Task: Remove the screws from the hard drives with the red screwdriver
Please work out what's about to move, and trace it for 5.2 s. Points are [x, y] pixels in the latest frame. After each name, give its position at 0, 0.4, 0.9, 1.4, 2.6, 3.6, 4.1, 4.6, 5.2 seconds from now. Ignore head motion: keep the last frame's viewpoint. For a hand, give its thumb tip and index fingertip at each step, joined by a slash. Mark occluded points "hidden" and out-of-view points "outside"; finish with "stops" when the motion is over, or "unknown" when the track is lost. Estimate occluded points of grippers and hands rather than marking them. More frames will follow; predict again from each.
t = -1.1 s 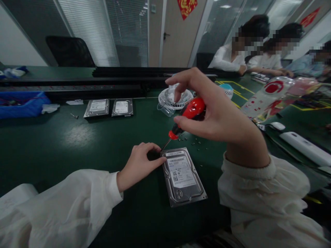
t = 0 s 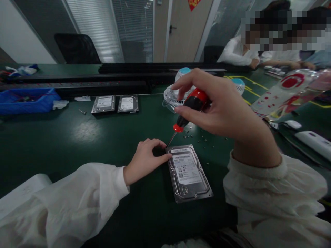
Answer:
right hand: [182, 111]/[174, 94] [184, 112]/[177, 94] [183, 113]/[172, 101] [181, 109]/[171, 100] [182, 114]/[175, 94] [180, 112]/[175, 103] [184, 114]/[172, 103] [182, 116]/[169, 102] [180, 111]/[175, 107]

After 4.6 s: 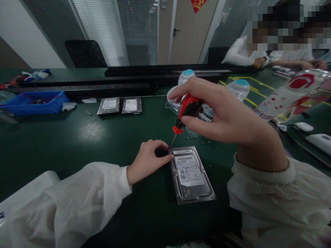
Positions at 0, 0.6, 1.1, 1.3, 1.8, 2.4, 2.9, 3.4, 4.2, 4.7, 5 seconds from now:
red and black screwdriver: [185, 116] [189, 116] [189, 113] [187, 116] [189, 117] [191, 115] [192, 116] [191, 115] [188, 116] [191, 117] [188, 116]
right hand: [184, 117]/[172, 104] [181, 113]/[177, 108] [188, 114]/[172, 98] [183, 112]/[175, 102] [189, 116]/[176, 106] [185, 117]/[178, 103] [182, 118]/[179, 103] [190, 114]/[179, 106] [189, 115]/[177, 106] [185, 112]/[178, 107] [188, 114]/[178, 105]

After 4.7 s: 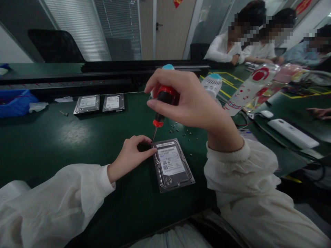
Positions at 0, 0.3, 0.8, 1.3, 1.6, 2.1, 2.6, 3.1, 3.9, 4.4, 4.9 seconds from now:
right hand: [155, 103]/[149, 98] [159, 105]/[149, 96] [158, 104]/[150, 96] [163, 107]/[149, 97] [160, 107]/[149, 95] [162, 108]/[150, 100] [157, 107]/[150, 100] [157, 104]/[150, 99] [153, 105]/[150, 97] [158, 104]/[153, 101] [158, 108]/[145, 101]

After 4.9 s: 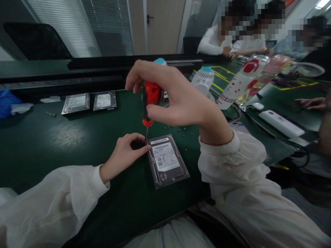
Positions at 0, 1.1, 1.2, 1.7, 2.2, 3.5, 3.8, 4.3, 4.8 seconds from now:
right hand: [146, 103]/[132, 96] [146, 100]/[133, 90] [150, 103]/[131, 90] [146, 100]/[136, 90] [146, 101]/[138, 92] [150, 100]/[138, 94] [150, 99]/[139, 92] stops

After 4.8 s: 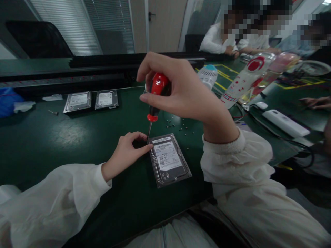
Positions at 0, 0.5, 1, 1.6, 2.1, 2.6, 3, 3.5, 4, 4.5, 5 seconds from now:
right hand: [148, 97]/[142, 88] [153, 99]/[145, 90] [150, 100]/[142, 91] [152, 97]/[145, 91] [151, 99]/[142, 88] [147, 96]/[144, 90] [143, 99]/[145, 90] [146, 98]/[143, 92] [153, 99]/[144, 91] [147, 98]/[146, 93] [152, 99]/[145, 90]

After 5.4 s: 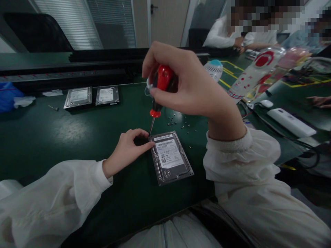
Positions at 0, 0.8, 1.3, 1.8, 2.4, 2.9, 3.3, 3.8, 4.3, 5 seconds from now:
right hand: [156, 93]/[149, 84] [157, 94]/[147, 85] [152, 94]/[149, 87] [151, 91]/[149, 85] [157, 98]/[146, 80] [153, 97]/[151, 86] [152, 98]/[150, 82] [154, 94]/[154, 88] [163, 98]/[151, 87] [153, 96]/[149, 90]

